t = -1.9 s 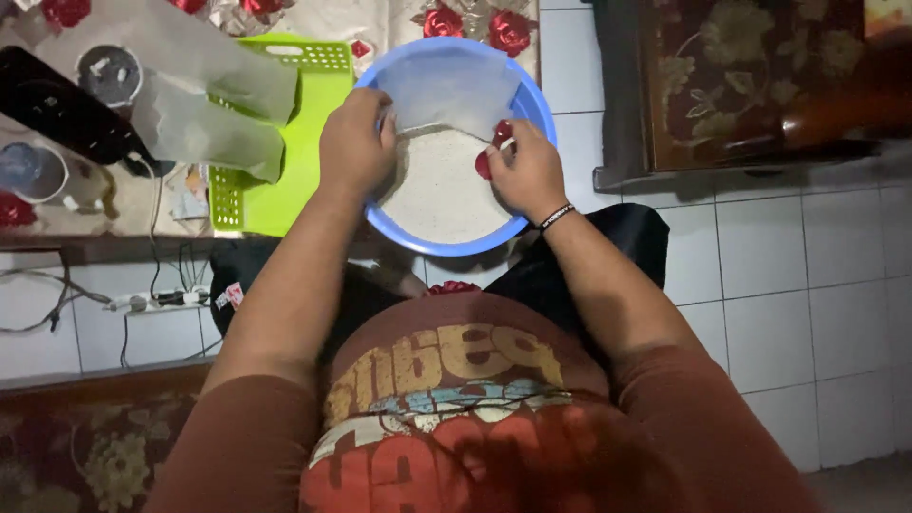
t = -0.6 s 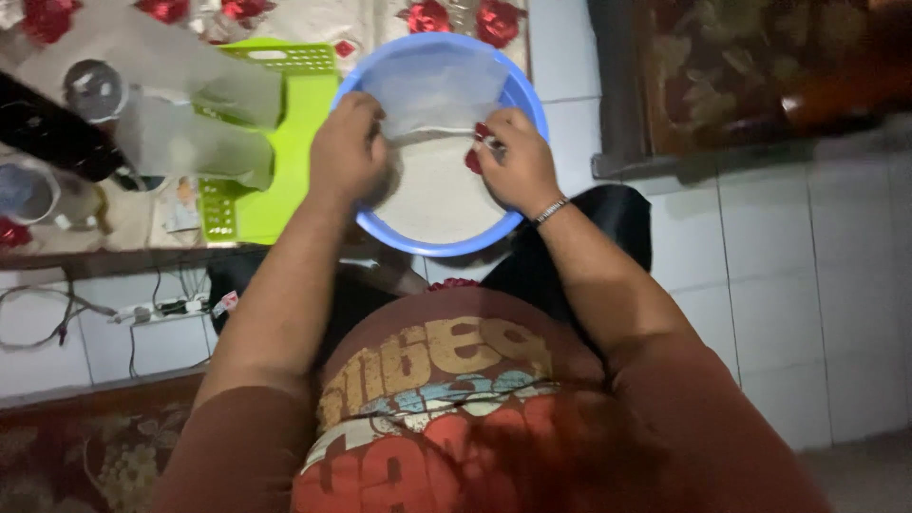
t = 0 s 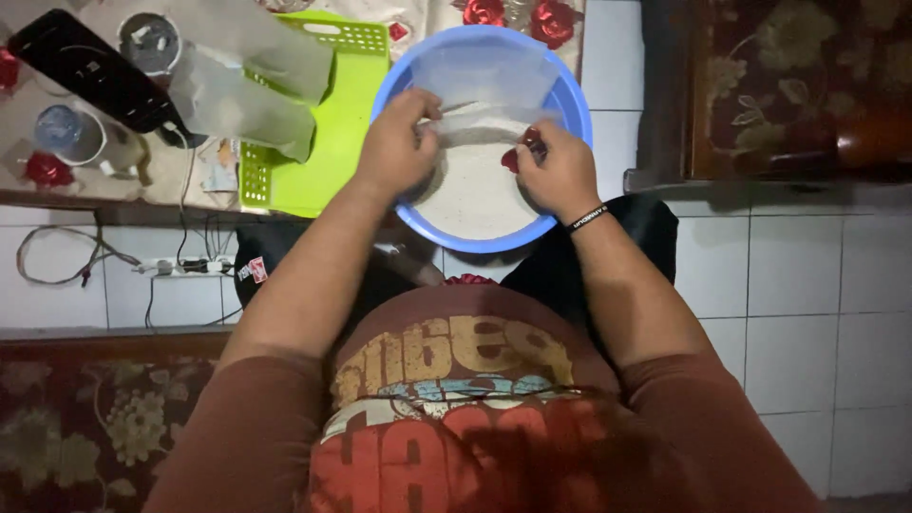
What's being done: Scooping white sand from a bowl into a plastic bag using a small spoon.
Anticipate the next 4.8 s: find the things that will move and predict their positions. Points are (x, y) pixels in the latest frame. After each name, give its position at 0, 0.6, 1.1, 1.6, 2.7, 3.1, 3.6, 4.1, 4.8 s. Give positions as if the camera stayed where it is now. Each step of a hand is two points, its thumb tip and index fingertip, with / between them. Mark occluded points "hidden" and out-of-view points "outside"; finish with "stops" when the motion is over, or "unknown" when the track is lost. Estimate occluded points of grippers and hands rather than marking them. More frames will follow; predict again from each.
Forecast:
small red plastic spoon: (520, 150) (512, 176) (491, 182) (491, 182) (491, 182) (491, 182) (491, 182) (489, 187) (486, 193)
translucent plastic bag: (482, 97) (478, 94) (477, 114) (485, 159) (459, 180) (463, 178) (458, 179) (459, 172) (426, 121)
left hand: (426, 134)/(435, 119) (416, 134)/(422, 113) (419, 128)/(425, 109) (441, 127)/(433, 113) (453, 128)/(488, 147) (501, 192)/(485, 149) (485, 202)/(479, 142) (476, 212)/(475, 138) (438, 145)/(410, 76)
right hand: (522, 148)/(526, 145) (503, 188)/(501, 173) (534, 142)/(525, 133) (574, 181)/(532, 169) (508, 144)/(512, 152) (504, 131)/(502, 139) (483, 170)/(490, 153) (483, 171)/(501, 166) (499, 191)/(482, 185)

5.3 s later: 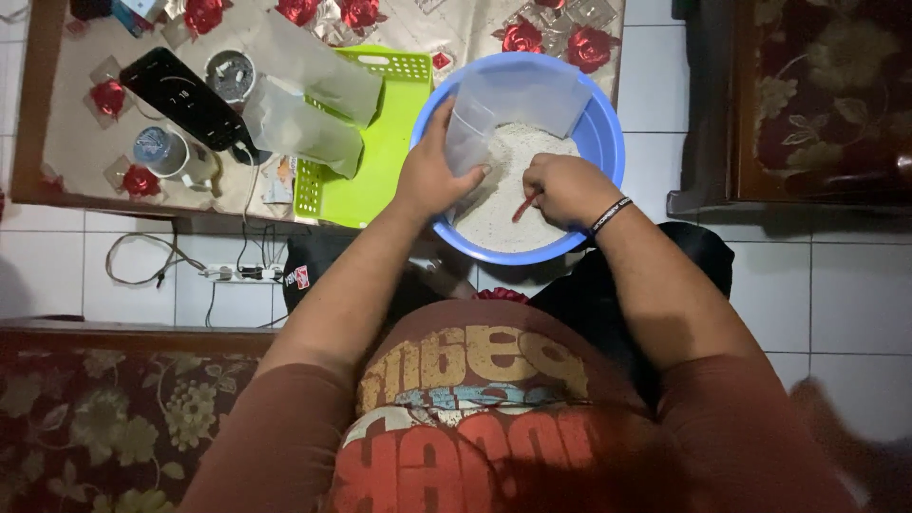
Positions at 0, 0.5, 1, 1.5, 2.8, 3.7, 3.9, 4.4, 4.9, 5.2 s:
small red plastic spoon: (527, 204) (551, 151) (523, 188) (553, 156) (576, 148) (592, 120) (614, 106) (545, 166) (588, 124) (605, 123)
translucent plastic bag: (469, 145) (467, 142) (472, 144) (483, 144) (503, 144) (509, 147) stops
left hand: (484, 169)/(451, 97) (483, 161)/(449, 104) (490, 164)/(464, 107) (489, 170)/(469, 107) (489, 167)/(494, 106) (499, 180)/(502, 109) (502, 183)/(498, 111) (508, 184)/(499, 111) (498, 184)/(503, 112) (499, 183)/(503, 112)
right hand: (542, 198)/(534, 201) (545, 143)/(541, 151) (519, 191)/(511, 187) (554, 152)/(549, 146) (583, 125)/(591, 115) (608, 107)/(620, 105) (636, 93)/(649, 82) (548, 151)/(552, 140) (607, 112)/(616, 114) (620, 102)/(634, 93)

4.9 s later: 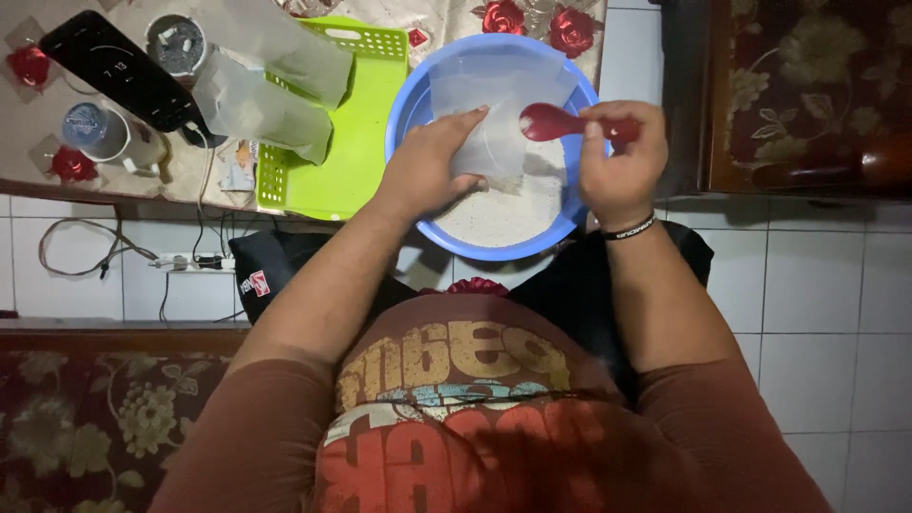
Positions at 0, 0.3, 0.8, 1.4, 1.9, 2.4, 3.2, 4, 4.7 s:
small red plastic spoon: (574, 125) (589, 122) (550, 152) (591, 117) (528, 166) (584, 123) (530, 166) (562, 139) (606, 113)
right hand: (596, 116)/(606, 119) (607, 102)/(621, 94) (561, 131)/(568, 118) (612, 102)/(621, 95) (538, 150)/(540, 137) (607, 113)/(617, 107) (540, 142)/(543, 134) (575, 119)/(581, 113) (635, 101)/(645, 96)

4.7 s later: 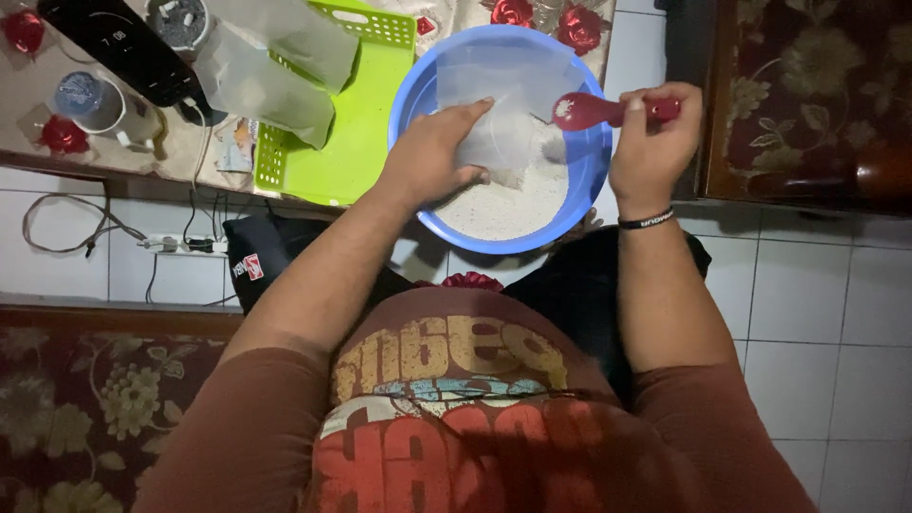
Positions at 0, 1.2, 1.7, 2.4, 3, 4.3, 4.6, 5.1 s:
small red plastic spoon: (613, 111) (609, 113) (565, 146) (609, 115) (542, 162) (534, 165) (590, 128) (581, 131)
right hand: (642, 101)/(652, 96) (635, 102)/(645, 95) (579, 123)/(584, 117) (638, 103)/(649, 98) (548, 144)/(551, 136) (539, 144)/(544, 137) (606, 111)/(611, 104) (595, 112)/(601, 108)

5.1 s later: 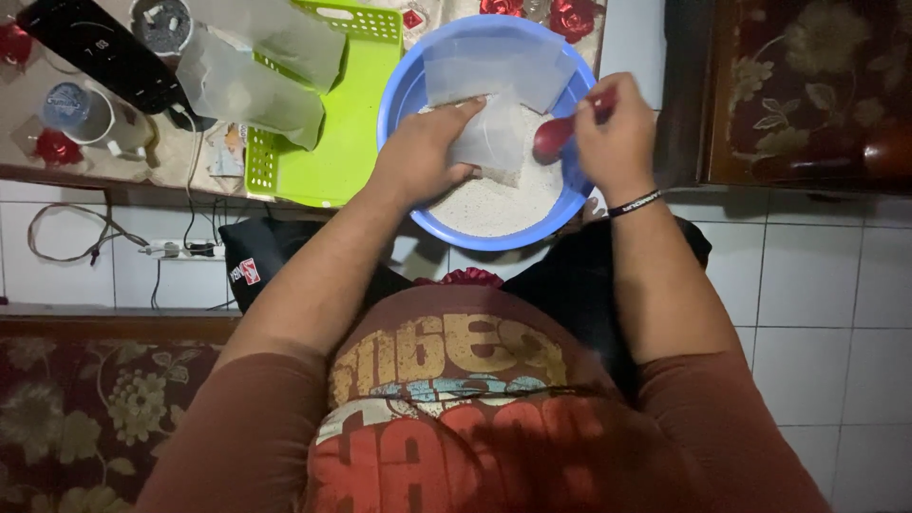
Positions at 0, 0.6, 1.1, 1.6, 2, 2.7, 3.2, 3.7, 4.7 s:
small red plastic spoon: (573, 123) (550, 141) (598, 99) (532, 154) (571, 131) (536, 149) (580, 121) (568, 122) (600, 100)
right hand: (586, 102)/(592, 98) (560, 117)/(566, 111) (619, 84)/(629, 77) (535, 135)/(540, 125) (588, 105)/(592, 98) (545, 124)/(551, 117) (598, 99)/(603, 91) (581, 101)/(587, 97) (623, 85)/(632, 79)

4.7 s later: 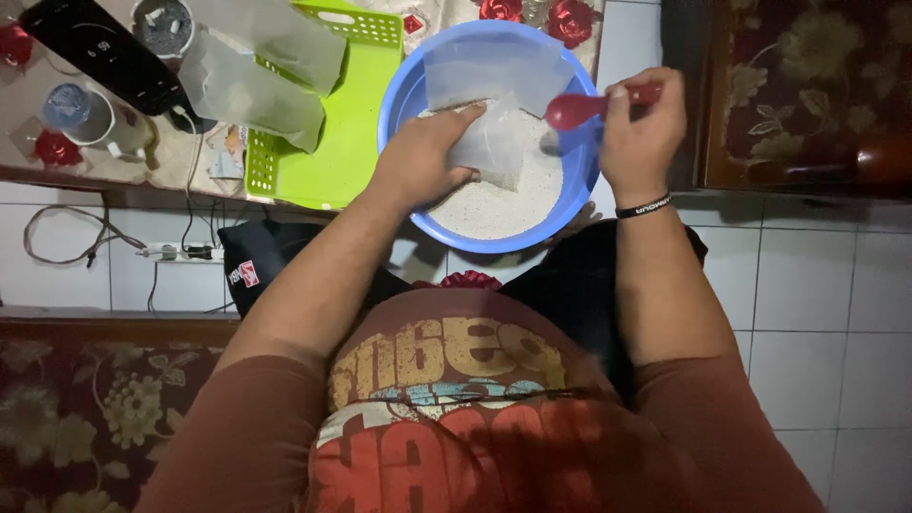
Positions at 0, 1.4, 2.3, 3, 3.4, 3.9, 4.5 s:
small red plastic spoon: (600, 104) (557, 139) (590, 108) (541, 153) (586, 113) (524, 163) (565, 119)
right hand: (623, 89)/(631, 83) (570, 117)/(573, 111) (616, 97)/(623, 92) (551, 129)/(555, 121) (611, 104)/(621, 97) (527, 149)/(535, 140) (588, 108)/(598, 105)

